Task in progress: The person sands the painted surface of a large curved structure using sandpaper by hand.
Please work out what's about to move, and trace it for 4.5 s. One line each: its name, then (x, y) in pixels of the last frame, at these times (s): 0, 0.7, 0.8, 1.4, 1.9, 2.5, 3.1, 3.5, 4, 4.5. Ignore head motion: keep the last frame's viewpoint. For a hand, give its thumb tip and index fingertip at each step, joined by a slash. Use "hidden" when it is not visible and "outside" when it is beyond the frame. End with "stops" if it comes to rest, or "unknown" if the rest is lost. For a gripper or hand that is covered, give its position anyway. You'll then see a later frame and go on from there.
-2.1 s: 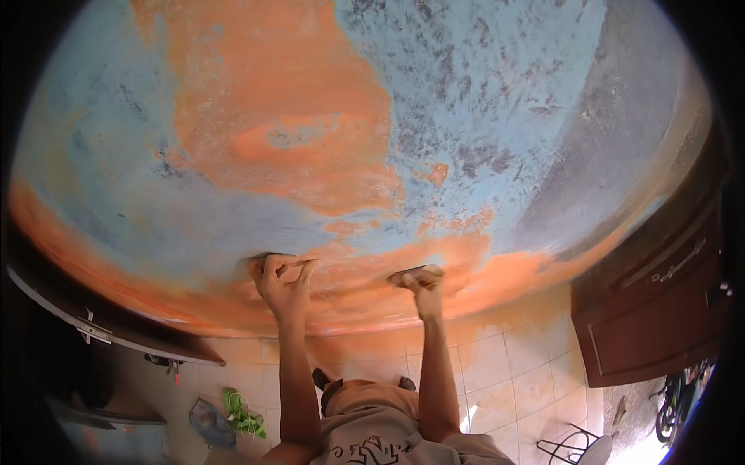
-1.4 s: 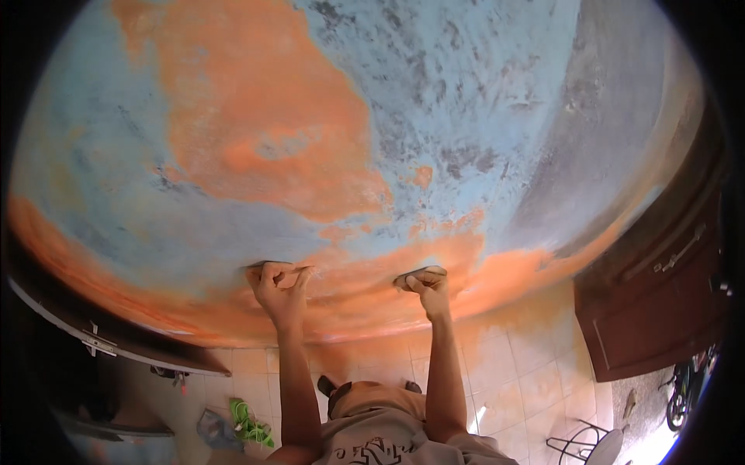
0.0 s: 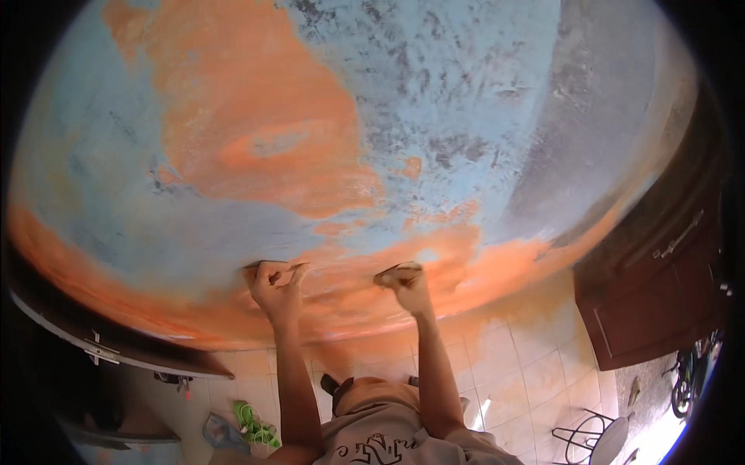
folded piece of sandpaper: (395, 274) (358, 284) (369, 283) (383, 279) (403, 270) (411, 268) (402, 243) (404, 248) (404, 271) (403, 252)
left hand: (306, 269)/(287, 272) (305, 265)/(286, 272) (305, 268)/(286, 273) (302, 266)/(285, 271) (303, 267)/(285, 273) (313, 270)/(276, 256) (346, 255)/(261, 232) (345, 256)/(262, 234) (348, 255)/(268, 235) (350, 256)/(269, 235)
right hand: (386, 276)/(384, 282) (348, 289)/(346, 290) (359, 288)/(357, 287) (375, 279)/(371, 279) (392, 275)/(391, 275) (402, 264)/(403, 272) (403, 252)/(397, 254) (408, 252)/(407, 260) (407, 265)/(406, 273) (405, 246)/(410, 260)

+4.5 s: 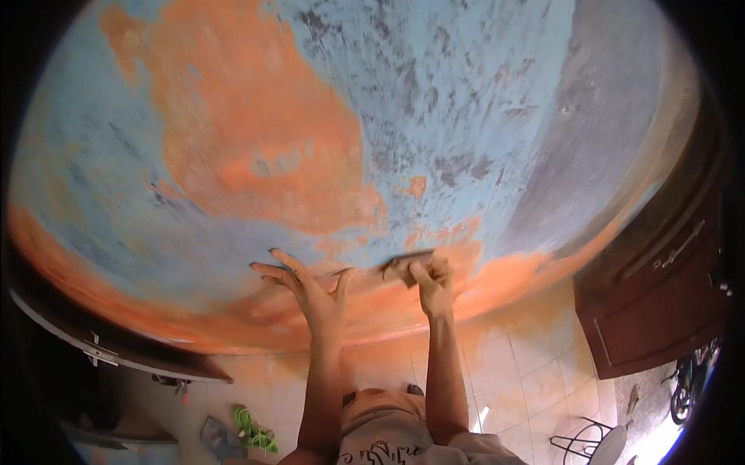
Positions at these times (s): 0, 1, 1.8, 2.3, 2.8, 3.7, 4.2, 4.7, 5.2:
folded piece of sandpaper: (406, 266) (409, 275) (408, 277) (416, 268) (444, 256) (418, 278) (421, 265) (416, 250) (416, 267)
right hand: (408, 261)/(413, 274) (419, 270)/(410, 273) (421, 272)/(413, 273) (431, 259)/(424, 261) (462, 249)/(456, 255) (431, 267)/(424, 272) (433, 258)/(430, 264) (433, 245)/(422, 251) (430, 260)/(420, 269)

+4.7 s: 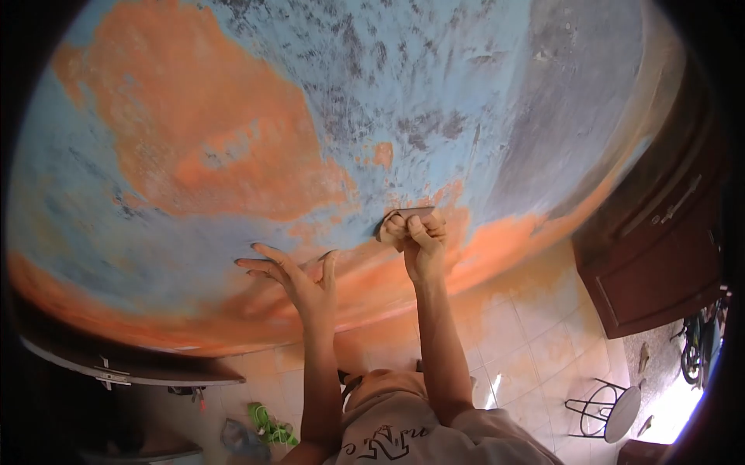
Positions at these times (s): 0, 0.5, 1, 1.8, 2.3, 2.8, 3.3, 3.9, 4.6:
folded piece of sandpaper: (399, 224) (403, 242) (405, 243) (402, 235) (395, 222) (397, 241) (400, 253) (381, 222) (373, 237)
right hand: (416, 217)/(406, 224) (416, 233)/(407, 243) (420, 232)/(410, 237) (423, 221)/(416, 233) (412, 215)/(413, 227) (415, 229)/(408, 234) (419, 234)/(412, 237) (402, 224)/(397, 233) (394, 225)/(384, 233)

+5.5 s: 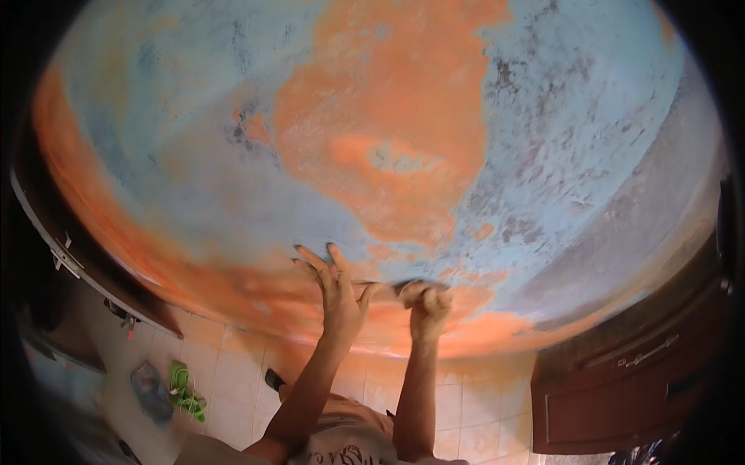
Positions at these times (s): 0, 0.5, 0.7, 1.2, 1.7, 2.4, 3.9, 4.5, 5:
folded piece of sandpaper: (417, 291) (408, 303) (415, 289) (413, 302) (416, 296) (413, 302) (414, 298) (437, 297) (440, 297)
right hand: (432, 292)/(417, 291) (424, 301)/(412, 301) (426, 289)/(416, 290) (421, 298)/(413, 304) (422, 291)/(416, 298) (417, 297)/(414, 305) (424, 295)/(413, 302) (440, 292)/(431, 296) (434, 293)/(427, 297)

